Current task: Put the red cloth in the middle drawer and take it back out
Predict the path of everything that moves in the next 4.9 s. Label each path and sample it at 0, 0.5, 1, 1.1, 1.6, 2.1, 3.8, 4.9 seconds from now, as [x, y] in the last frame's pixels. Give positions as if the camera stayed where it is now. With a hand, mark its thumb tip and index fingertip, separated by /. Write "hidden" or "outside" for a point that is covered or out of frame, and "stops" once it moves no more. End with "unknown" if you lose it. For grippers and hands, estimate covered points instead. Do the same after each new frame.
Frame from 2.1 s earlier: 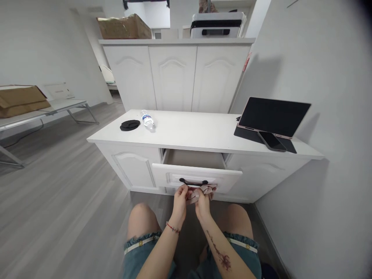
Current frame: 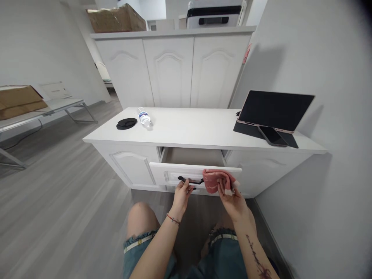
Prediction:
red and cream cloth: [218, 181] [215, 189] [203, 208] [203, 207] [201, 209] [201, 212] hidden [199, 212]
white drawer with black handle: [193, 176] [193, 174] [193, 162] [193, 160] stops
white drawer with black handle: [192, 188] [192, 188] [192, 188] [192, 188] [192, 188] [192, 188] [191, 176] [190, 191]
left hand: [189, 179]/[188, 184] [189, 176]/[188, 181] [190, 165]/[188, 169] [191, 163]/[188, 167] [190, 158]/[188, 163] [190, 158]/[188, 163] [190, 178]/[188, 179] [189, 193]/[190, 195]
right hand: [232, 185]/[228, 178] [227, 194]/[228, 192] [209, 204]/[209, 204] [208, 204]/[209, 205] [207, 205]/[207, 206] [206, 206]/[207, 208] unknown

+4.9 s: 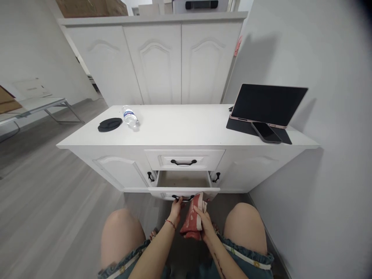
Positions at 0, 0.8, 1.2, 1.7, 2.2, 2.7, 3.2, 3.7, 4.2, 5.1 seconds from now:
red and cream cloth: [193, 218] [215, 199] [199, 194] [179, 192] [169, 189] [175, 177] [193, 176] [194, 181] [189, 192] [182, 186]
white drawer with black handle: [183, 195] [183, 205] [183, 210] [184, 210] [183, 211] [183, 211] [184, 212] [184, 215] stops
left hand: [183, 196]/[183, 198] [182, 207]/[182, 209] [181, 212]/[183, 214] [181, 214]/[183, 215] [181, 213]/[183, 214] [182, 212]/[183, 213] [182, 212]/[184, 215] [182, 216]/[187, 222] stops
right hand: [195, 206]/[195, 205] [215, 195]/[218, 190] [195, 183]/[198, 182] [177, 199]/[173, 196] [171, 196]/[168, 198] [174, 179]/[171, 177] [193, 180]/[188, 176] [196, 191]/[190, 187] [189, 202]/[184, 202] [182, 194]/[177, 193]

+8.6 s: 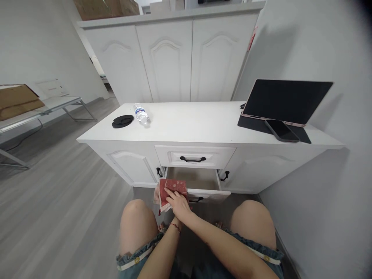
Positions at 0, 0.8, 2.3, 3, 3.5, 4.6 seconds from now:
red and cream cloth: [171, 194] [196, 194] hidden [197, 205] [176, 202] [187, 196]
left hand: [180, 196]/[183, 192] [188, 197]/[192, 198] [189, 196]/[188, 199] [190, 198]/[187, 201] [173, 220]/[171, 224] [186, 209]/[183, 209]
right hand: [171, 201]/[167, 202] [198, 204]/[193, 203] unknown

